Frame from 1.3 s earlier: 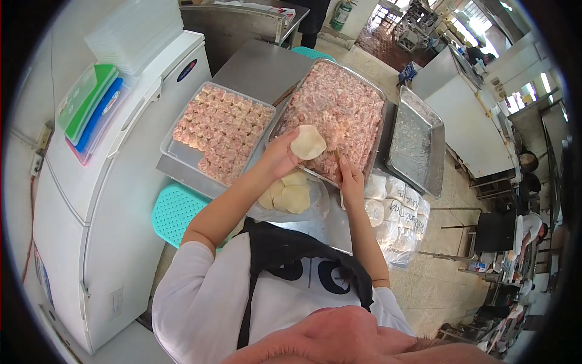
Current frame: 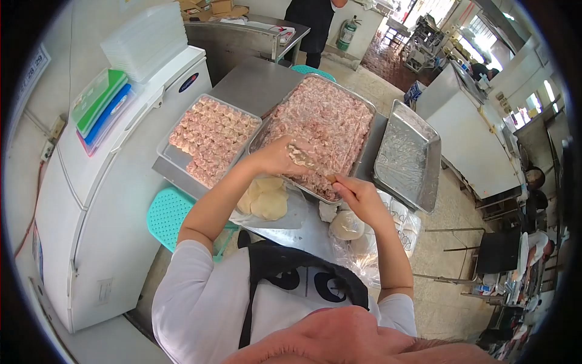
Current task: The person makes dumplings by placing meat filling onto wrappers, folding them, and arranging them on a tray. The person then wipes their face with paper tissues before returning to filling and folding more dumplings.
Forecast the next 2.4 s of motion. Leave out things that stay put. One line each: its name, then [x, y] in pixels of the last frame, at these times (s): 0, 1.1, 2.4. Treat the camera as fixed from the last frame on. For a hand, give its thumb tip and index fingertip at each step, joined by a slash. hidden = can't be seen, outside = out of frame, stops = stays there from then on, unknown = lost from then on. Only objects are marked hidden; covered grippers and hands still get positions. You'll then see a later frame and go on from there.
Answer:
round dumpling wrapper: [298, 155] [291, 158] [190, 147]
wooden-handled filling spreader: [324, 174] [326, 179] [278, 189]
left hand: [306, 169]/[312, 154] [302, 171]/[301, 146] [190, 159]/[188, 137]
right hand: [339, 183]/[337, 174] [343, 185]/[343, 173] [277, 197]/[277, 194]

